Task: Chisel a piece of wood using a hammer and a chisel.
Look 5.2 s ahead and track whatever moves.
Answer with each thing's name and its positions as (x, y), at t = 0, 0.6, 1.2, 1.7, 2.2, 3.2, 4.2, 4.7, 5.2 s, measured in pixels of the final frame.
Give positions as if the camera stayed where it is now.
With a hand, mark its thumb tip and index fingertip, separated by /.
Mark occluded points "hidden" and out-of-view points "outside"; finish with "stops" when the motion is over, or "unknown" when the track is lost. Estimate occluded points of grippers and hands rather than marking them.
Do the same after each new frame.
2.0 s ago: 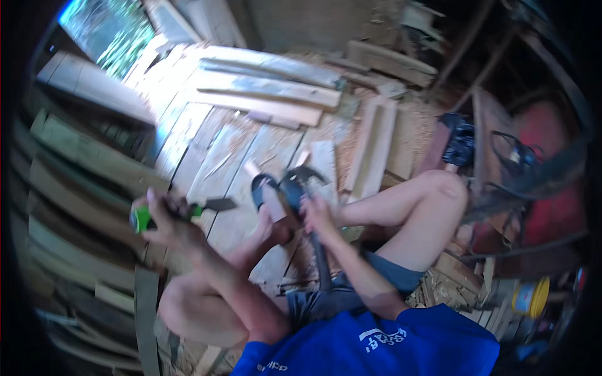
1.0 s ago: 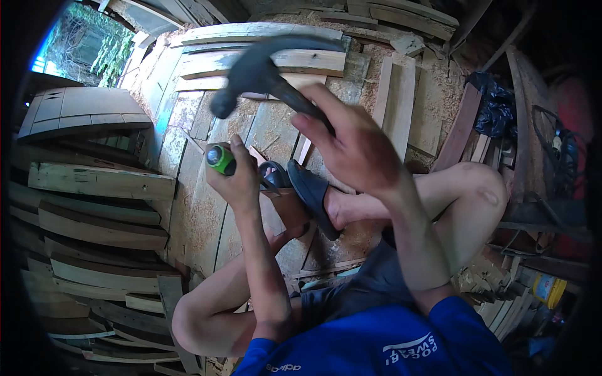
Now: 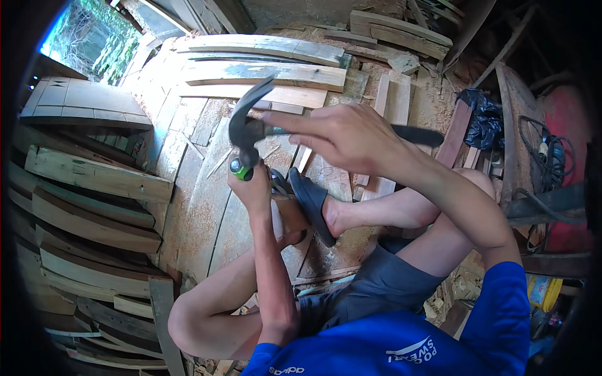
claw hammer with black handle: (287, 130) (391, 134) (359, 118) stops
chisel with green and black handle: (245, 171) (233, 201) (309, 181) (324, 131) (282, 196) (308, 236) (309, 236) (307, 234) (327, 236)
short wooden block with angled end: (288, 214) (288, 214) (277, 217) (268, 220) (259, 208) (277, 201) (282, 204) stops
left hand: (256, 151)/(254, 161) (218, 189)/(209, 194) (327, 210)/(301, 184) (248, 224)/(245, 224) (286, 214)/(289, 214) (255, 171)/(254, 172) (259, 173)/(258, 179) stops
right hand: (297, 139)/(270, 113) (375, 124)/(377, 125) (311, 173)/(306, 184) (322, 156)/(323, 149) (299, 211)/(287, 189) (320, 246)/(309, 229) (316, 244)/(304, 227) (314, 245)/(309, 223) (328, 248)/(332, 233)

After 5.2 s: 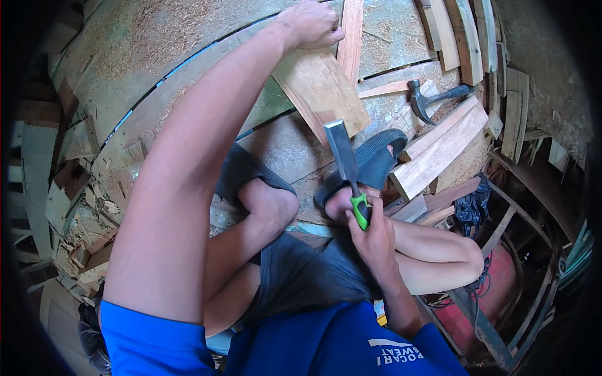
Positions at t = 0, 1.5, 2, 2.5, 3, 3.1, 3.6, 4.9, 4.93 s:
chisel with green and black handle: (357, 194) (353, 191) (377, 97) (359, 104) (381, 188) (404, 193) (492, 276) (491, 291) (495, 283)
short wooden block with angled end: (320, 91) (315, 88) (313, 95) (291, 83) (272, 196) (277, 193) (321, 191) hidden hidden
left hand: (340, 31)/(319, 29) (343, 33)/(319, 34) (312, 20)/(290, 13) (311, 132)/(302, 129) (258, 209)/(223, 182) (266, 208)/(226, 177) (324, 201)/(294, 177) (346, 198)/(309, 156) (344, 197)/(304, 152)
right hand: (352, 212)/(363, 196) (352, 204)/(362, 181) (354, 123)/(363, 118) (333, 117)/(337, 108) (387, 228)/(398, 193) (412, 235)/(424, 212) (509, 272)/(522, 249) (506, 303)/(478, 292) (508, 302)/(479, 291)

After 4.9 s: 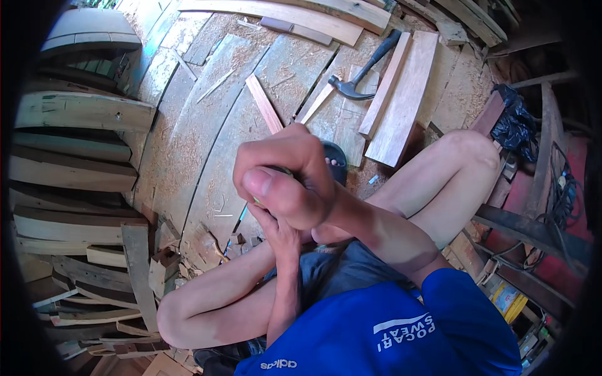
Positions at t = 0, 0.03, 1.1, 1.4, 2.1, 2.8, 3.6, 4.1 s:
chisel with green and black handle: (268, 183) (278, 173) (276, 154) (276, 169) (278, 163) (274, 156) (268, 167) (270, 155)
left hand: (288, 196)/(260, 185) (287, 196)/(259, 184) (278, 200)/(263, 191) (278, 198)/(259, 187) (278, 200)/(261, 190) (273, 195)/(265, 191) (278, 203)/(263, 191) (263, 198)/(253, 189)
right hand: (243, 180)/(259, 192) (243, 178)/(260, 191) (235, 165)/(252, 177) (237, 167)/(256, 181) (246, 165)/(260, 179) (241, 162)/(259, 171) (241, 174)/(254, 185) (232, 166)/(247, 175)

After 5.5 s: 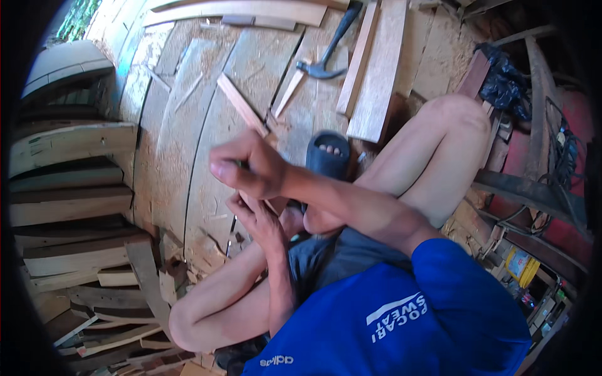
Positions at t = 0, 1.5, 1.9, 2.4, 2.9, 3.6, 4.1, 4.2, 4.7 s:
chisel with green and black handle: (242, 164) (242, 159) (250, 162) (247, 171) (240, 165) (242, 172) (266, 156) (271, 152) (262, 157)
short wooden block with angled end: (273, 204) (274, 201) (266, 207) (264, 198) (269, 199) (278, 198) (279, 190) (282, 189) (274, 198)
left hand: (247, 192)/(247, 191) (248, 195)/(249, 192) (241, 196)/(245, 196) (242, 196)/(246, 196) (246, 195)/(247, 194) (249, 194)/(245, 187) (261, 175)/(238, 153) (265, 174)/(248, 155) (250, 188)/(239, 189)
right hand: (215, 175)/(235, 176) (216, 168)/(237, 171) (222, 155)/(242, 166) (234, 162)/(243, 174) (220, 165)/(234, 177) (226, 173)/(243, 185) (251, 139)/(261, 163) (257, 136)/(262, 158) (243, 174)/(250, 167)

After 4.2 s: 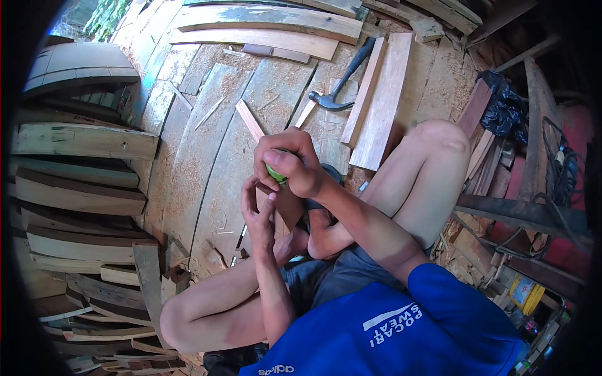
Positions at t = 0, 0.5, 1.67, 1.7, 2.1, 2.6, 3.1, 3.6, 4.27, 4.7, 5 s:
claw hammer with black handle: (345, 77) (345, 77) (345, 77) (345, 77) (345, 77) (345, 77) (343, 81) (342, 65) (95, 229) (186, 171) (291, 93)
chisel with green and black handle: (277, 172) (269, 176) (248, 226) (248, 226) (222, 219) (206, 235) (219, 236) (221, 233) (227, 227) (238, 221) (227, 230)
short wooden block with angled end: (286, 208) (279, 216) (279, 233) (281, 233) (279, 246) (270, 229) stops
left hand: (273, 194)/(258, 176) (258, 206)/(248, 205) (255, 230)/(254, 230) (257, 229)/(255, 230) (261, 226)/(255, 228) (235, 230)/(230, 227) (216, 216)/(219, 231) (219, 212)/(221, 231) (227, 206)/(228, 223) (237, 200)/(240, 215) (227, 211)/(229, 227)
right hand: (265, 157)/(269, 177) (252, 188)/(259, 183) (230, 212)/(252, 228) (229, 212)/(251, 229) (202, 200)/(225, 222) (173, 229)/(198, 236) (347, 82)/(331, 72) (335, 73)/(341, 68) (143, 222)/(147, 175) (215, 176)/(229, 144) (280, 104)/(286, 96)

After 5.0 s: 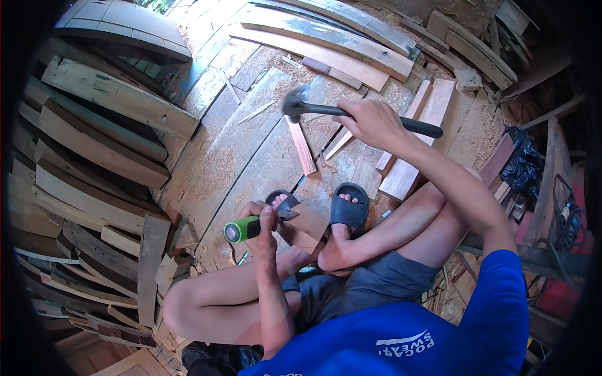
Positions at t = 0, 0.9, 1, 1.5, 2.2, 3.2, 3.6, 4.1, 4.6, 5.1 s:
claw hammer with black handle: (353, 114) (292, 165) (292, 160) (262, 173) (264, 178) (311, 170) (298, 166) (316, 168) (301, 171) (310, 184)
left hand: (268, 204)/(265, 220) (272, 206)/(273, 213) (276, 205)/(276, 212) (272, 203)/(272, 204) (276, 206)/(275, 209) (271, 205)/(273, 205) (268, 206)/(270, 207) (275, 204)/(275, 205) (272, 208)/(272, 209) (271, 202)/(267, 200)
right hand: (338, 120)/(344, 115) (299, 178)/(276, 166) (295, 178)/(265, 163) (296, 189)/(258, 170) (305, 192)/(276, 178) (305, 183)/(279, 178) (298, 193)/(261, 181) (307, 190)/(273, 173) (297, 193)/(263, 177) (308, 205)/(269, 186)

